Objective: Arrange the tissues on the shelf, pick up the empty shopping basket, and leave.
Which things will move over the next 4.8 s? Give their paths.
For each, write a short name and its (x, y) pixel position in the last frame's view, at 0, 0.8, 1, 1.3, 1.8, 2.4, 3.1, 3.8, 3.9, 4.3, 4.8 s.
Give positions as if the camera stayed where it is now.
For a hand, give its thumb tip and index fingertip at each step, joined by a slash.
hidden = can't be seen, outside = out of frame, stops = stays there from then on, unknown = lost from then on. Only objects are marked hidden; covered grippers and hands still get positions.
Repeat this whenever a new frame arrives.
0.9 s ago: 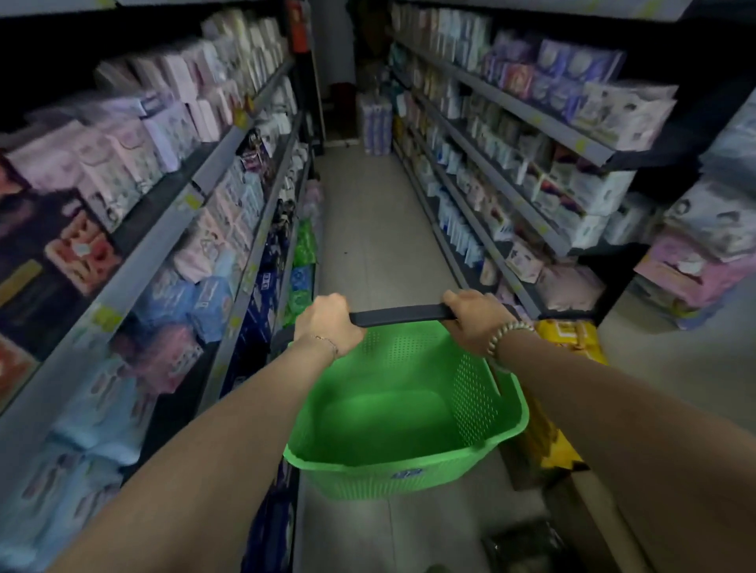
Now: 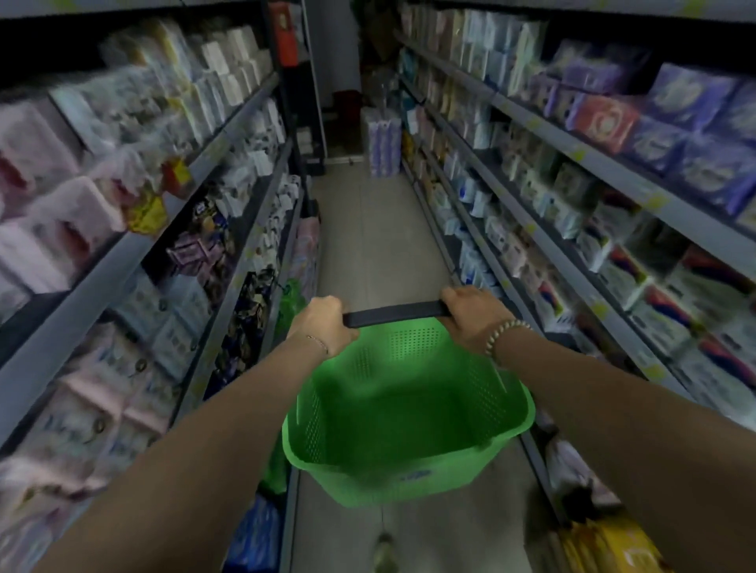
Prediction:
green plastic shopping basket with black handle: (408, 408) (398, 231) (403, 210) (403, 185) (397, 159) (400, 157) (396, 202) (396, 221) (396, 221) (397, 225) (396, 228)
left hand: (354, 331)/(343, 325) (369, 189)/(365, 186) (376, 171)/(371, 170) (379, 159)/(374, 155) (378, 139)/(376, 138) (382, 149)/(380, 146) (384, 200)/(383, 199) (387, 218)/(385, 215) (389, 218)/(384, 216) (385, 217)/(384, 217) (383, 227)/(380, 218)
right hand: (440, 314)/(445, 304) (420, 182)/(424, 180) (422, 164)/(425, 162) (419, 151)/(422, 150) (414, 134)/(415, 135) (413, 148)/(413, 149) (413, 203)/(411, 198) (412, 221)/(414, 220) (410, 220)/(413, 219) (414, 222)/(408, 216) (400, 221)/(403, 215)

